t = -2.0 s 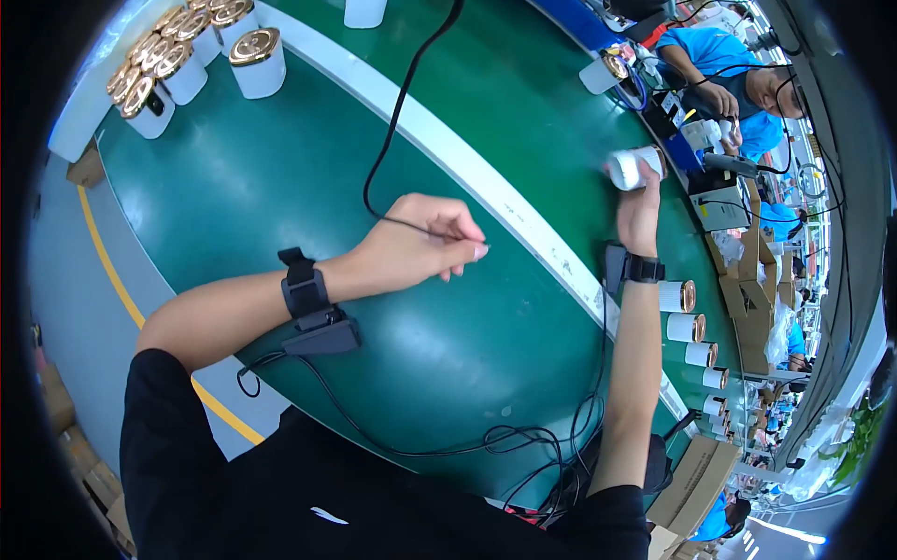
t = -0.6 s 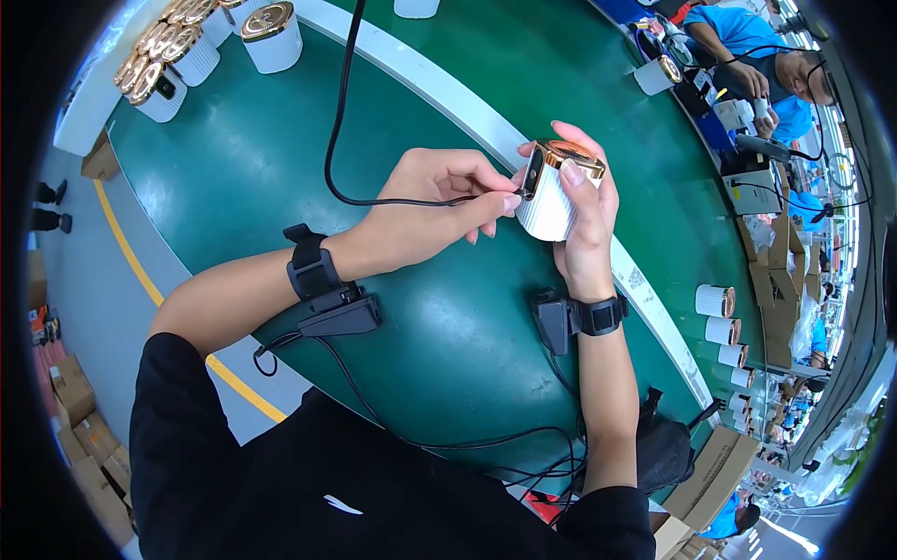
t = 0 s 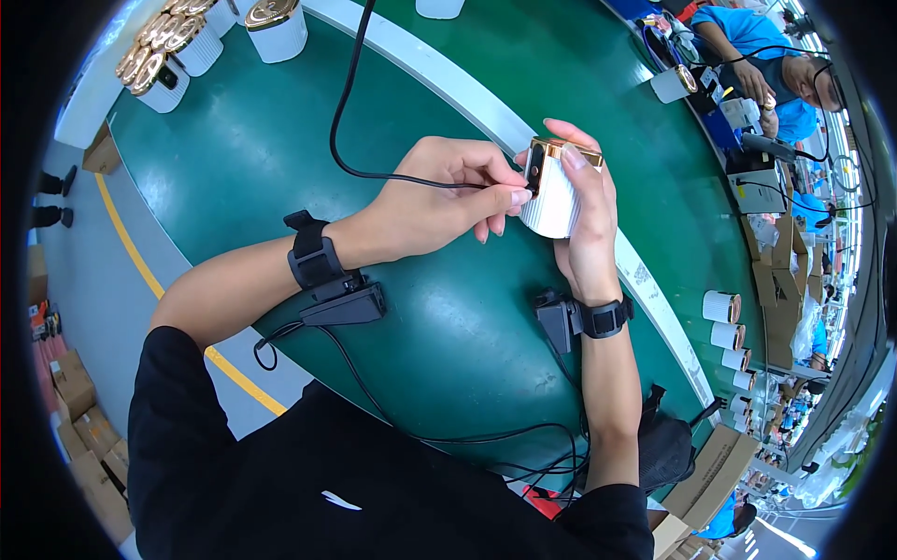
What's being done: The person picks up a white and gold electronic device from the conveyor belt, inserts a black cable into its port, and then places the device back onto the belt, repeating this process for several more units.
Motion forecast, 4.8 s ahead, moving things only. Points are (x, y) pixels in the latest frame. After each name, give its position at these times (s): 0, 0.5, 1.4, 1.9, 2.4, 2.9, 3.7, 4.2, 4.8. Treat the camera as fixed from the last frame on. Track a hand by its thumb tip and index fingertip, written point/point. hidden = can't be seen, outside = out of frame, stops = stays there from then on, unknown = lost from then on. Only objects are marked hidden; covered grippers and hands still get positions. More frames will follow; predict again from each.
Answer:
black cable: (334, 134) (296, 169) (367, 42) (406, 17) (337, 12) (274, 85) (325, 111) (343, 107) (343, 81)
white and gold device: (559, 188) (537, 198) (754, 248) (764, 289) stops
white and gold device: (673, 84) (673, 84) (673, 84) (673, 84) (642, 112) (562, 158) (563, 175) (721, 300) (732, 317)
white and gold device: (440, 7) (440, 7) (440, 7) (440, 7) (440, 7) (440, 7) (440, 7) (440, 7) (600, 100)
left hand: (518, 195)/(518, 200) (514, 204)/(528, 201) (552, 201)/(554, 196) (547, 196)/(542, 194) (521, 148)/(524, 143) (500, 172)/(517, 150) (515, 198)/(517, 194) (516, 225)/(505, 229) (515, 197)/(510, 196)
right hand: (575, 148)/(546, 125) (589, 148)/(536, 137) (738, 227)/(753, 236) (710, 114)/(738, 130) (704, 92)/(660, 61) (590, 127)/(563, 84) (567, 154)/(566, 111) (731, 266)/(739, 282) (587, 89)/(598, 73)

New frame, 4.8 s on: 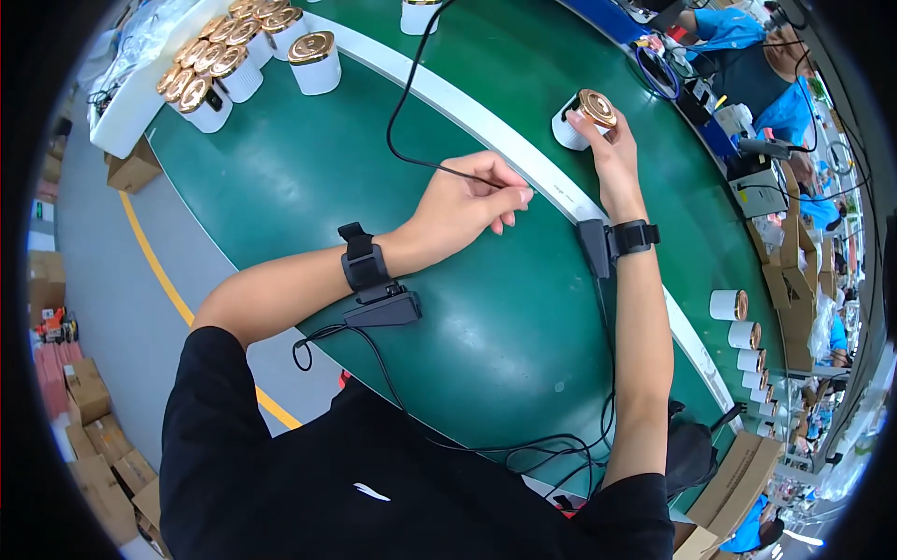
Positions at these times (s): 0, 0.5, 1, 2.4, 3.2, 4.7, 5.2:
black cable: (395, 112) (360, 113) (376, 137) (394, 36) (347, 119) (397, 92) (434, 68)
white and gold device: (583, 119) (557, 145) (561, 154) (742, 321) stops
white and gold device: (419, 15) (419, 15) (419, 15) (419, 15) (531, 118) (573, 142) (707, 271)
left hand: (525, 195)/(522, 196) (522, 171)/(524, 163) (526, 187)/(527, 181) (473, 121)/(473, 123) (507, 145)/(505, 141) (520, 165)/(515, 168) (501, 198)/(495, 201)
right hand: (576, 112)/(587, 98) (553, 138)/(542, 127) (546, 151)/(546, 136) (468, 31)/(503, 25) (544, 104)/(519, 99) (567, 123)/(562, 127) (698, 255)/(728, 249)

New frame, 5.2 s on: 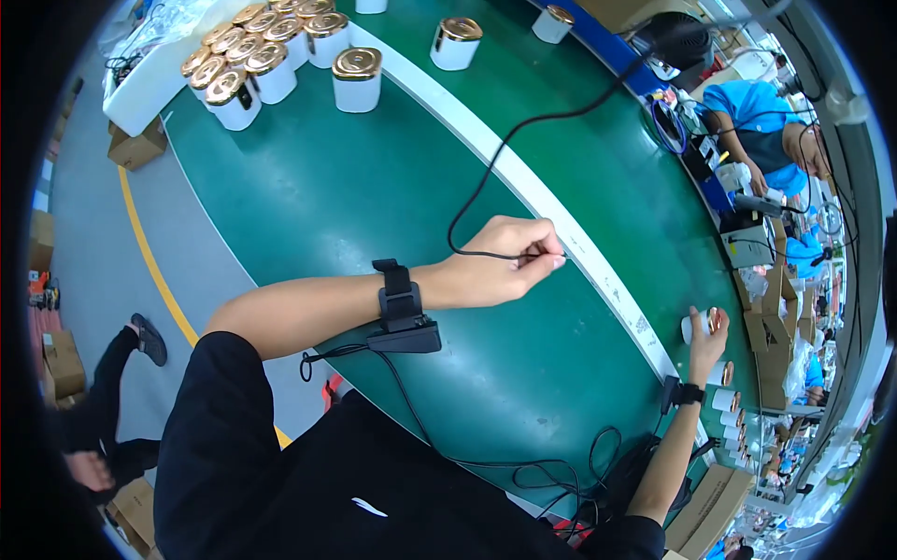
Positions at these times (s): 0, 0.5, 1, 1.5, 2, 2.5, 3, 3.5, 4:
black cable: (516, 127) (519, 97) (548, 104) (571, 98) (436, 152) (463, 160) (458, 155) (529, 140) (562, 151)
white and gold device: (699, 326) (715, 341) stops
white and gold device: (455, 43) (455, 43) (455, 43) (531, 93) (585, 198) (611, 207) (636, 213) (691, 302) (714, 338)
white and gold device: (552, 24) (552, 24) (552, 24) (552, 24) (552, 24) (552, 24) (552, 24) (552, 24) (626, 79)
left hand: (558, 262)/(552, 264) (565, 239)/(560, 239) (532, 214)/(524, 217) (537, 174)/(533, 172) (570, 214)/(570, 210) (577, 221)/(577, 219) (584, 228)/(581, 229) (572, 261)/(572, 259) (562, 212)/(562, 207)
right hand: (693, 312)/(720, 308) outside (610, 188)/(627, 157) (540, 74)/(517, 75) (604, 177)/(575, 163) (604, 189)/(593, 174) (625, 191)/(624, 182) (692, 289)/(721, 288) (620, 76)/(652, 80)

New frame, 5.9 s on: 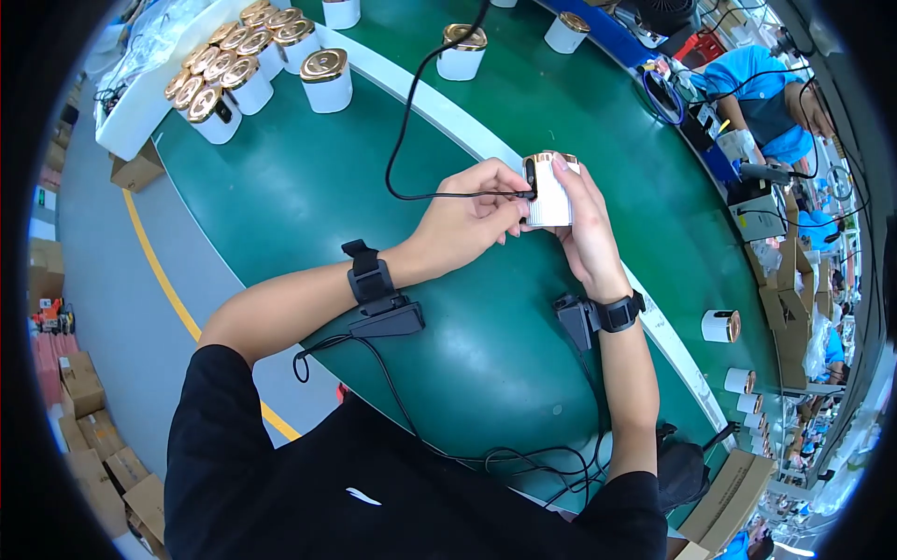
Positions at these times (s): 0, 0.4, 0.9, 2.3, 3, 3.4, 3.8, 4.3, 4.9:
black cable: (406, 115) (547, 84) (485, 90) (390, 124) (396, 137) (390, 140) (391, 141) (411, 114) (440, 102)
white and gold device: (551, 189) (541, 221) (614, 238) (732, 289) stops
white and gold device: (461, 52) (461, 52) (461, 52) (552, 173) (558, 171) (565, 168) (575, 166) (578, 188) (724, 248)
left hand: (522, 202)/(523, 196) (509, 234)/(505, 235) (516, 264)/(506, 264) (522, 197)/(522, 191) (528, 199)/(526, 197) (531, 202)/(526, 201) (534, 207)/(536, 201) (535, 212)/(532, 210) (523, 218)/(523, 216)
right hand: (561, 160)/(542, 153) (568, 196)/(568, 185) (640, 213)/(640, 215) (561, 157)/(547, 141) (546, 162)/(546, 147) (547, 162)/(549, 145) (545, 164)/(553, 148) (566, 170)/(573, 158) (684, 173)/(710, 179)

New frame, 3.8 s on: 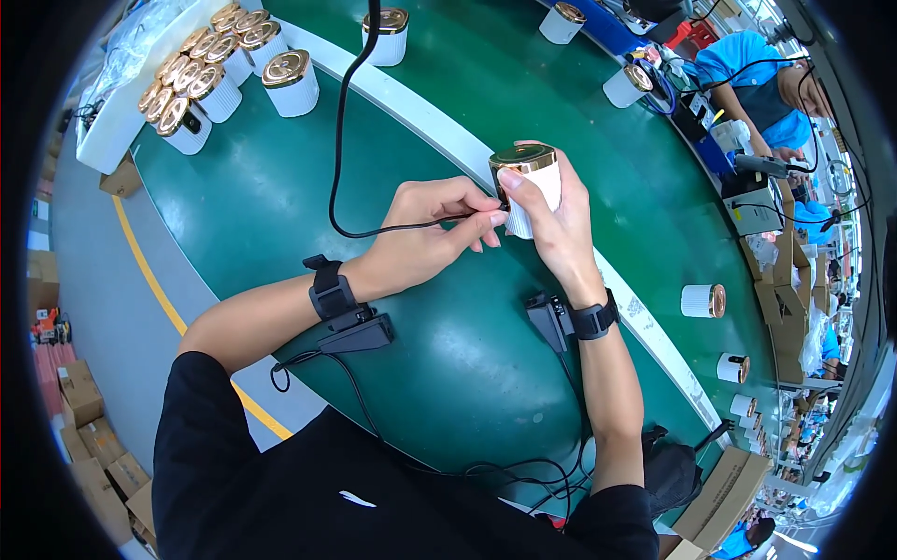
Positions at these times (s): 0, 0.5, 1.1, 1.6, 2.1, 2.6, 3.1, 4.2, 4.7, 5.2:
black cable: (338, 161) (357, 130) (393, 112) (416, 91) (234, 138) (263, 115) (264, 110) (281, 111) (293, 120) (308, 117)
white and gold device: (527, 188) (536, 211) (743, 331) stops
white and gold device: (626, 85) (626, 85) (626, 85) (598, 94) (388, 209) (497, 201) (514, 211) (613, 170) (611, 185) (632, 188)
left hand: (496, 224)/(499, 217) (496, 230)/(495, 228) (484, 237)/(486, 234) (468, 204)/(474, 197) (433, 161)/(446, 154) (483, 166)/(488, 158) (498, 189)/(504, 177) (513, 189)/(516, 171) (521, 200)/(520, 185) (527, 203)/(528, 193)
right hand: (506, 177)/(519, 154) (533, 180)/(543, 164) (672, 173)/(700, 179) (617, 101)/(625, 98) (480, 180)/(444, 174) (546, 155)/(482, 179) (559, 163)/(484, 158) (598, 155)/(542, 142) (568, 167)/(542, 155) (568, 169)/(553, 144)

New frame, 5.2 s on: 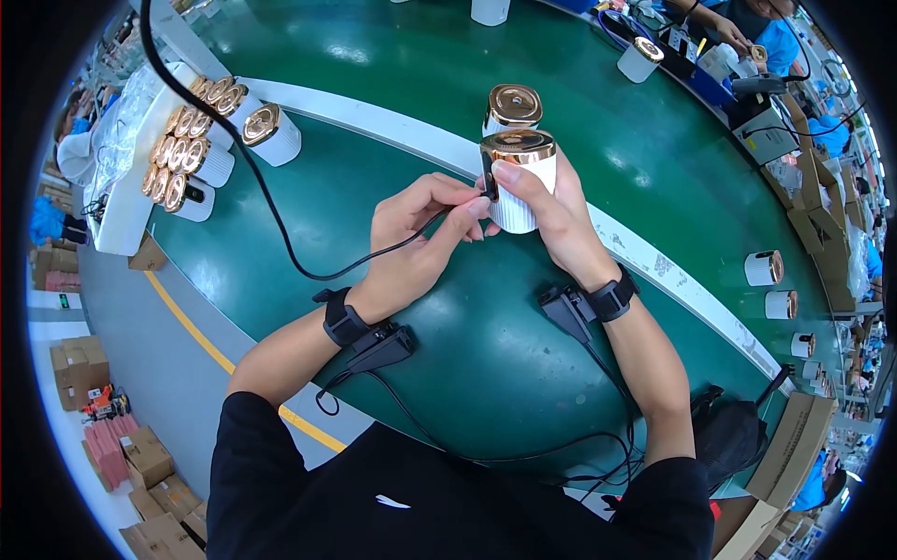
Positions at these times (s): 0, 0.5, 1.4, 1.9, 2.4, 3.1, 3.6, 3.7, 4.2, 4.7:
black cable: (266, 196) (268, 199) (319, 187) (342, 158) (253, 272) (275, 261) (297, 257) (310, 262) (320, 257) (319, 224)
white and gold device: (519, 179) (613, 163) (686, 304) stops
white and gold device: (639, 59) (639, 59) (639, 59) (614, 59) (444, 255) (471, 277) (492, 261) (493, 263) (490, 270) (581, 261)
left hand: (476, 210)/(476, 200) (477, 239)/(477, 234) (469, 223)/(468, 226) (454, 216)/(451, 220) (416, 252)/(417, 249) (459, 269)/(466, 251) (472, 263)/(482, 248) (473, 266)/(483, 254) (481, 275)/(483, 277) (513, 274)/(516, 274)
right hand: (503, 166)/(496, 143) (610, 143)/(621, 135) (663, 97)/(677, 109) (612, 71)/(644, 54) (530, 198)/(540, 156) (510, 228)/(497, 198) (508, 227)/(515, 190) (510, 225)/(515, 190) (494, 237)/(502, 205) (559, 221)/(575, 182)

